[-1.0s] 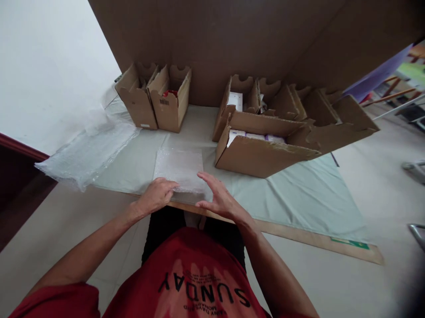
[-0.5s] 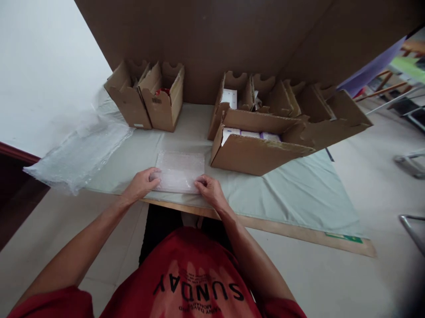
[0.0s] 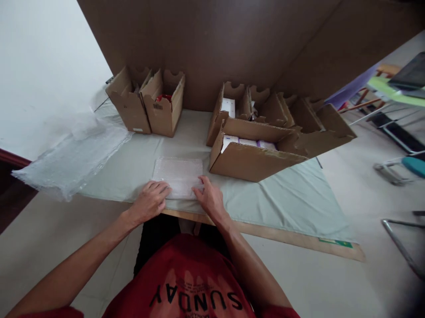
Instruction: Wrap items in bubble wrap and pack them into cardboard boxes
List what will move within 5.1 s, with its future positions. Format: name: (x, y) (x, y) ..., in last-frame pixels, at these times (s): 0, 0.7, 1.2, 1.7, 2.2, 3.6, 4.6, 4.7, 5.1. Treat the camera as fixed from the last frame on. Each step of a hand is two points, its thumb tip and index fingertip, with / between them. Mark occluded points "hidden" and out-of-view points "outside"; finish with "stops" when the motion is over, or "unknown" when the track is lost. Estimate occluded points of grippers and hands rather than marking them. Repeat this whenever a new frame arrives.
small bubble wrap sheet: (179, 178) (179, 189) (180, 186) (186, 188) (180, 187) (202, 194) (201, 198) (199, 197) (199, 201)
left hand: (161, 197)/(171, 192) (158, 189)/(158, 189) (161, 184)/(161, 171) (171, 195)/(179, 185) (161, 187)/(159, 175) (199, 202)/(203, 188) (178, 192)/(176, 188) (179, 193)/(173, 180) (182, 196)/(177, 196)
right hand: (195, 188)/(197, 180) (198, 189)/(198, 184) (198, 184)/(203, 172) (198, 192)/(197, 181) (201, 184)/(206, 182) (206, 199)/(204, 186) (219, 201)/(223, 192) (217, 201)/(221, 191) (220, 206)/(217, 200)

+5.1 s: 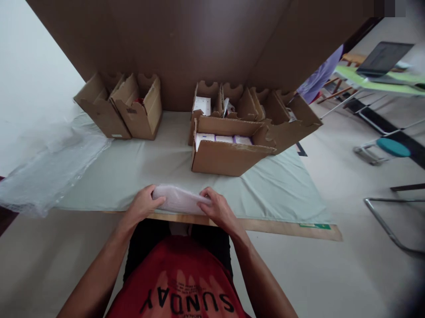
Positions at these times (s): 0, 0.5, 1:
small bubble wrap sheet: (181, 201) (244, 118) (230, 133)
left hand: (164, 197)/(159, 198) (195, 120)/(194, 115) (205, 132)/(198, 131)
right hand: (201, 202)/(199, 197) (277, 119)/(290, 90) (254, 137)/(251, 120)

